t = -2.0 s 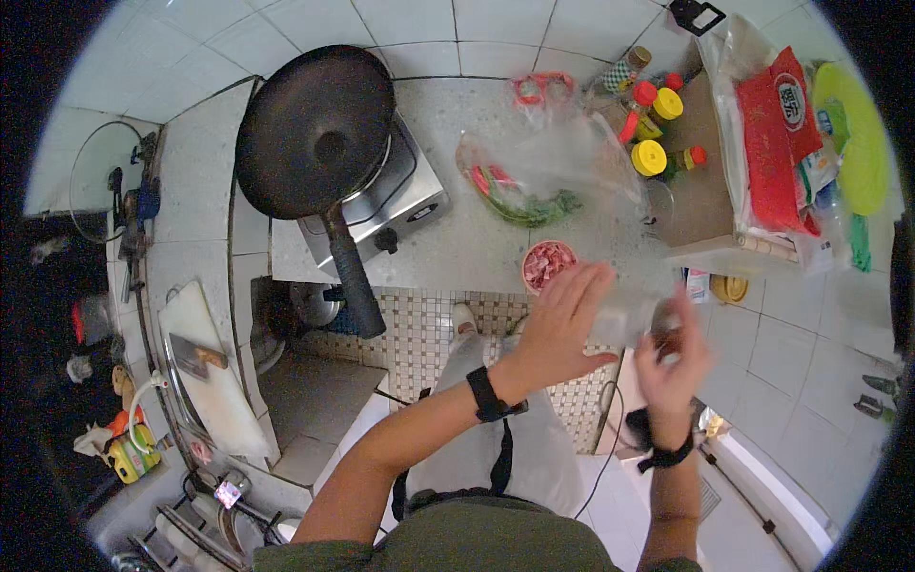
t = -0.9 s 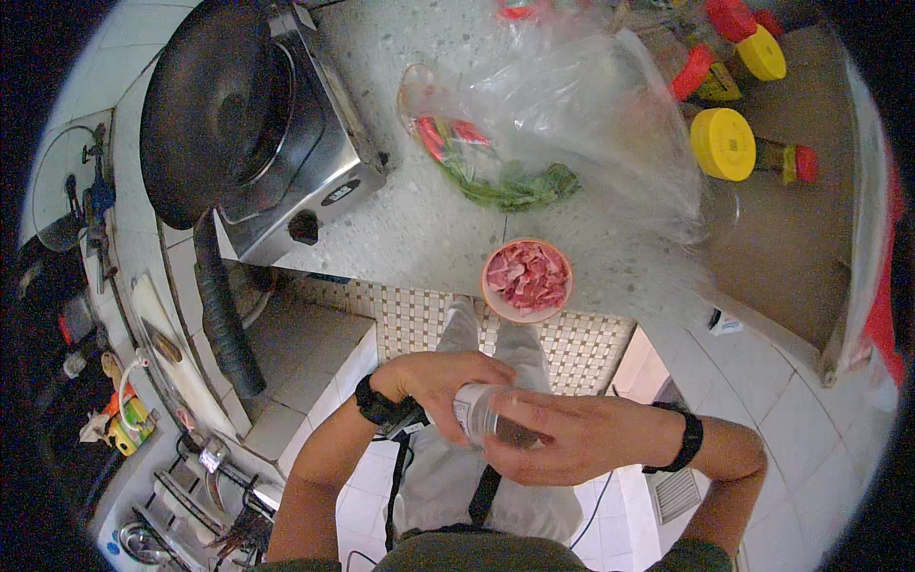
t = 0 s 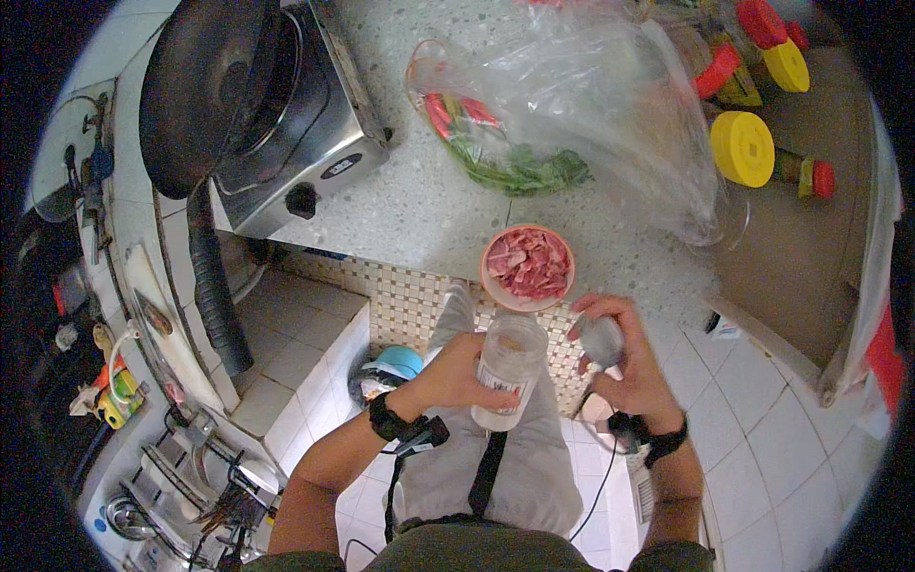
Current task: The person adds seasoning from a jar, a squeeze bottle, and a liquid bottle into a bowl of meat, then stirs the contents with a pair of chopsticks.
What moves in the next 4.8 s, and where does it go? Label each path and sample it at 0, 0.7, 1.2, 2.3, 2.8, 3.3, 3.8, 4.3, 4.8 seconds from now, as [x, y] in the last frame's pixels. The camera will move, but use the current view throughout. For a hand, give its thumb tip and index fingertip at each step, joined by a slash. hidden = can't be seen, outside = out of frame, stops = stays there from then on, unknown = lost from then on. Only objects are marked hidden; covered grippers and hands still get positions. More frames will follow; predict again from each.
clear seasoning jar: [508, 372] [520, 349] [520, 355] [523, 344] [518, 344] [518, 344] [501, 409] outside [451, 493]
round silver jar lid: [600, 340] [561, 347] [611, 316] [600, 354] [597, 362] [595, 366] [525, 489] outside [474, 555]
left hand: [517, 409]/[524, 358] [536, 371]/[528, 349] [534, 371]/[531, 346] [537, 360]/[531, 338] [531, 369]/[526, 336] [530, 366]/[523, 339] [508, 431]/[512, 376] outside [480, 496]/[492, 443]
right hand: [588, 366]/[587, 315] [531, 352]/[544, 318] [592, 306]/[601, 291] [589, 338]/[591, 327] [590, 348]/[591, 335] [584, 352]/[587, 340] [507, 479]/[539, 405] outside [474, 514]/[516, 475]

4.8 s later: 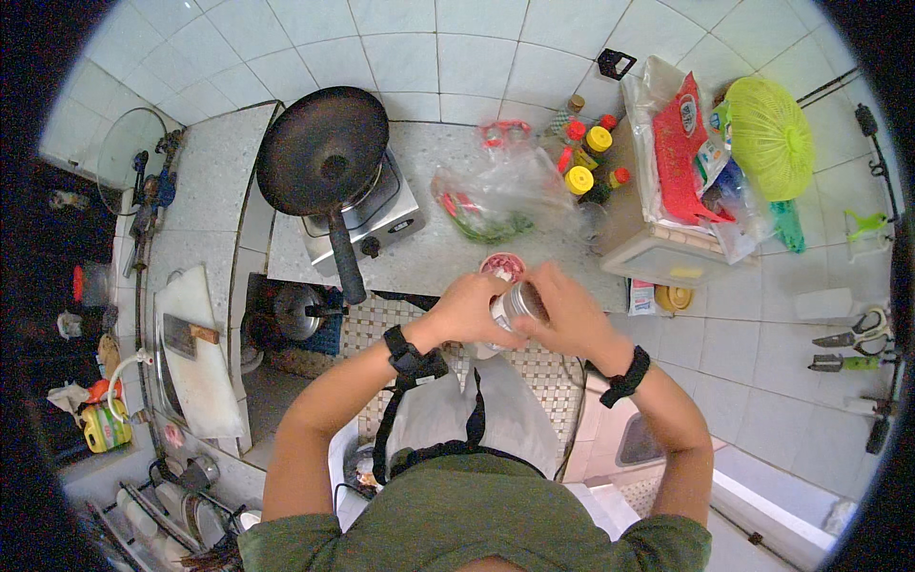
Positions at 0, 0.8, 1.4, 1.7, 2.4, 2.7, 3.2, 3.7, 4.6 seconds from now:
clear seasoning jar: [505, 312] [574, 264] stops
round silver jar lid: [529, 303] [563, 273] [578, 259] stops
pink bowl of meat: [502, 270] [502, 270] [503, 280] [485, 283] [481, 274] stops
clear oil bottle with yellow flip cap: [568, 186] [568, 186] [569, 189] [585, 187] [494, 339] [497, 357] [498, 342] [497, 343] [551, 237]
left hand: [518, 337]/[514, 305] [472, 287]/[466, 282] [484, 289]/[478, 278] [464, 289]/[459, 283] [515, 357]/[518, 324] [507, 359]/[513, 339] [497, 325]/[505, 326] [504, 331]/[499, 332] [531, 282]/[523, 251]
right hand: [520, 305]/[530, 275] [571, 272]/[571, 249] [582, 196]/[574, 169] [609, 198]/[606, 164] [516, 286]/[529, 286] [518, 250]/[497, 277] [504, 326]/[502, 333] [506, 330]/[497, 332] [551, 250]/[564, 224]

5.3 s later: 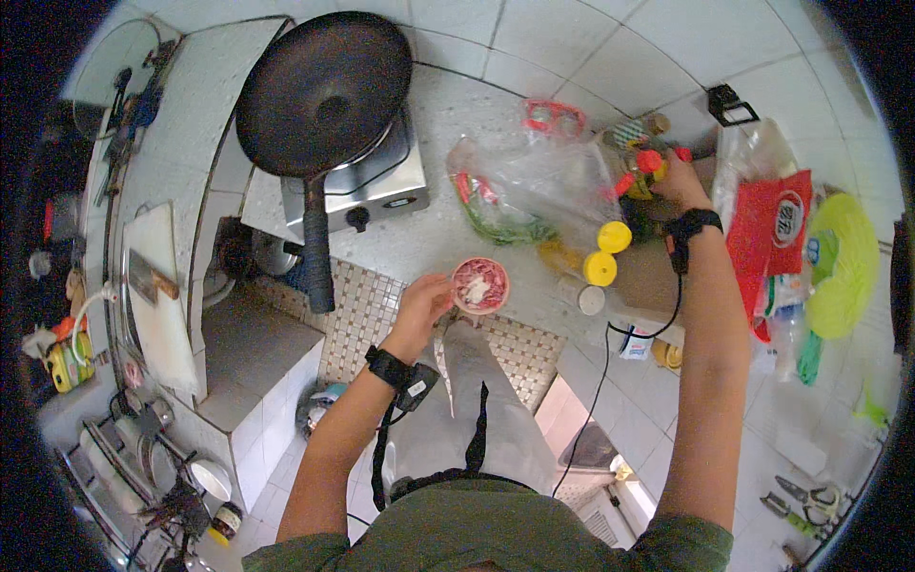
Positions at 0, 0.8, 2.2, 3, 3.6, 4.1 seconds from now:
pink bowl of meat: [479, 286] [488, 280] [358, 120] [317, 103] stops
green squeeze bottle with yellow cap: [650, 179] [749, 241] [279, 93] [288, 105] [291, 123] [332, 186]
left hand: [449, 284]/[449, 273] [475, 291]/[466, 271] [332, 113]/[338, 112] [284, 144]/[296, 110] [300, 144]/[319, 123] [308, 166]/[330, 183]
right hand: [651, 179]/[664, 160] [818, 288]/[843, 242] [293, 88]/[331, 19] [278, 56]/[317, 30] [312, 16]/outside [322, 161]/[349, 168]

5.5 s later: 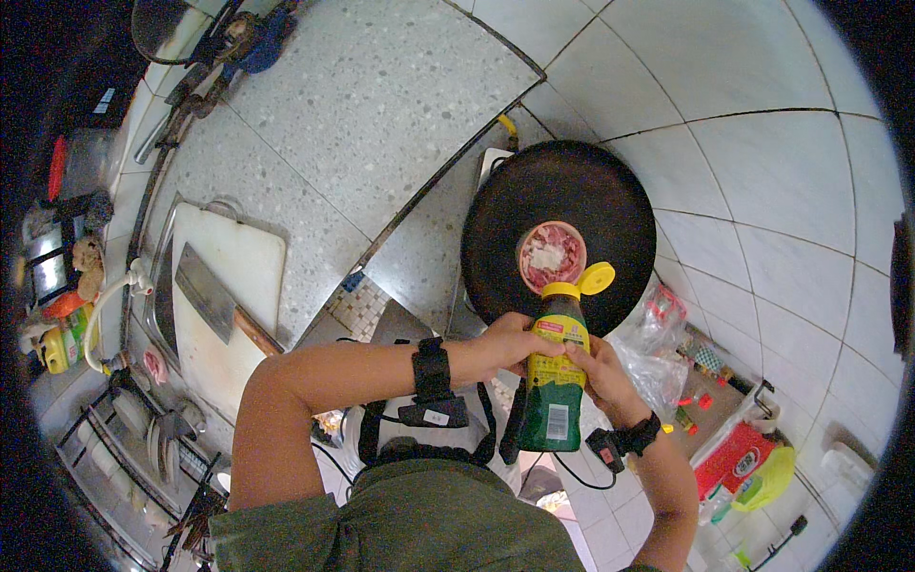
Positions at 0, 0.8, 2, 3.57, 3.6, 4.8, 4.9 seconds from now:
green squeeze bottle with yellow cap: [558, 365] [557, 363] [548, 362] [610, 463] [611, 461] [713, 429] [708, 414]
left hand: [561, 345]/[559, 341] [563, 344]/[563, 341] [551, 342]/[553, 335] [596, 473]/[627, 449] [597, 473]/[628, 450] [672, 398]/[669, 395] [669, 394]/[667, 390]
right hand: [567, 342]/[555, 335] [565, 343]/[554, 337] [558, 339]/[549, 331] [646, 472]/[635, 457] [644, 470]/[634, 458] [705, 434]/[725, 438] [701, 420]/[721, 420]

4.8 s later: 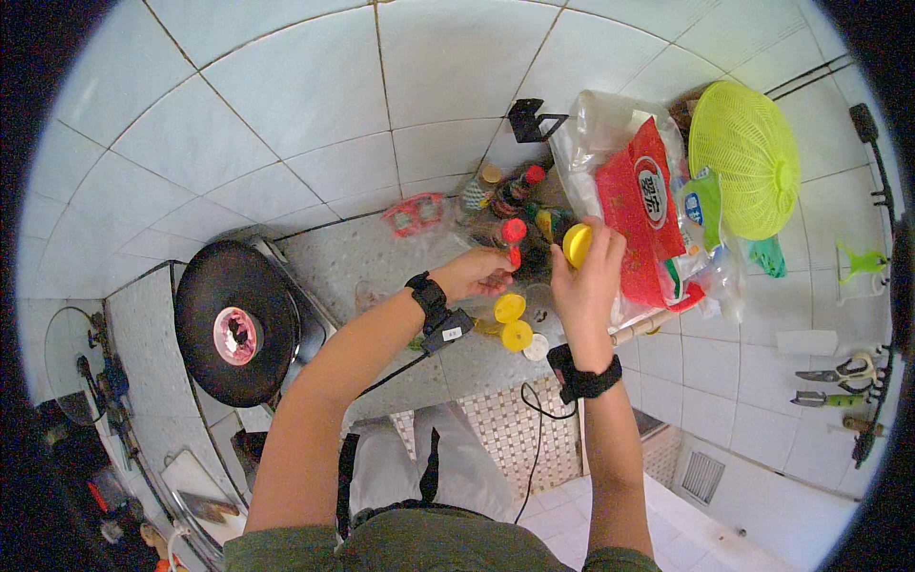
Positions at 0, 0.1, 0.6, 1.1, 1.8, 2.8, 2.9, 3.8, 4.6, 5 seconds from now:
green squeeze bottle with yellow cap: [560, 235] [544, 229] [518, 231] [521, 230] stops
soy sauce bottle with red handle: [493, 239] [493, 239] [472, 223] [466, 225] [266, 419] [306, 387] [307, 386] [311, 380] [313, 378] [288, 380]
red bottle cap: [513, 230] [513, 230] [486, 196] [489, 149] [190, 385] [192, 348] [194, 347] [196, 347] [198, 348] [190, 350]
left hand: [514, 263]/[514, 262] [509, 263]/[507, 262] [490, 234]/[487, 240] [491, 247]/[505, 262] [216, 379]/[217, 355] [208, 342]/[219, 334] [209, 342]/[220, 333] [210, 339]/[222, 332] [211, 341]/[224, 332] [204, 345]/[214, 332]
right hand: [562, 250]/[589, 218] [549, 242]/[568, 211] [527, 244]/[529, 215] [509, 248]/[524, 224] [245, 396]/[260, 386] [270, 350]/[284, 341] [270, 349]/[284, 340] [272, 343]/[283, 333] [271, 340]/[285, 330] [259, 344]/[272, 341]

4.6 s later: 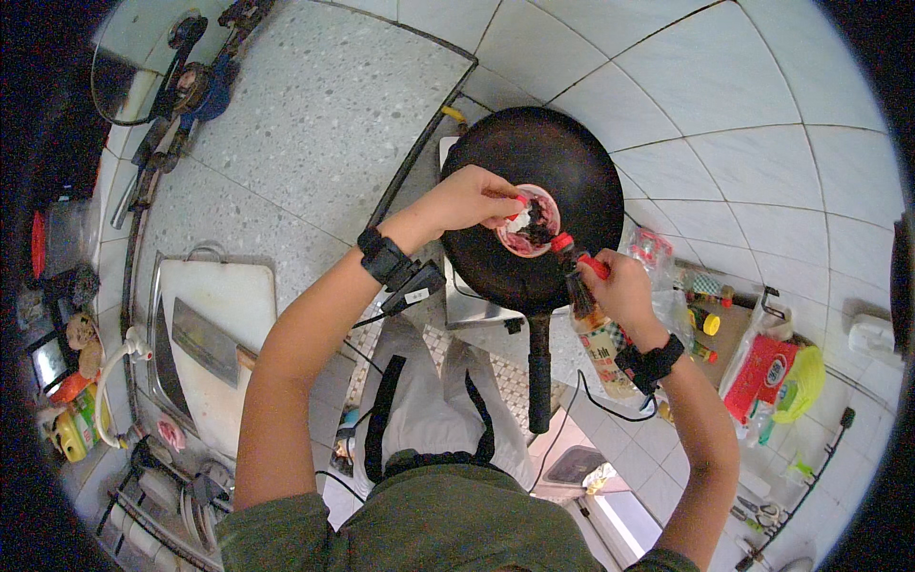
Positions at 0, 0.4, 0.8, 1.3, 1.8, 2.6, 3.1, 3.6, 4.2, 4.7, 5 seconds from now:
pink bowl of meat: [526, 220] [526, 220] [526, 220] [526, 220] [530, 219] [535, 217] [505, 213] [550, 243] [487, 419] [330, 469] [337, 478]
clear oil bottle with yellow flip cap: [666, 370] [666, 370] [666, 370] [666, 370] [666, 370] [666, 370] [666, 370] [666, 370] [666, 370] [666, 370] [640, 344]
soy sauce bottle with red handle: [599, 329] [597, 322] [616, 352] [638, 371] [730, 338] [659, 295] [669, 304] stops
red bottle cap: [519, 203] [536, 205] [648, 286] [712, 355] [756, 335] [689, 303] [709, 320] stops
left hand: [522, 206]/[525, 205] [543, 213]/[545, 206] [642, 288]/[637, 265] [676, 335]/[689, 330] [682, 282]/[687, 271] [517, 219]/[502, 194] [497, 202]/[479, 181] [534, 222]/[534, 211] [446, 453]/[440, 406] [311, 503]/[309, 471] [322, 515]/[314, 475]
right hand: [581, 265]/[597, 268] [609, 276]/[617, 282] [635, 333]/[638, 329] [649, 355]/[646, 354] [724, 358]/[726, 353] [660, 307]/[660, 307] [606, 260]/[589, 247] [608, 254]/[576, 241] [622, 428]/[574, 415] [678, 345]/[682, 338] [647, 320]/[653, 318]

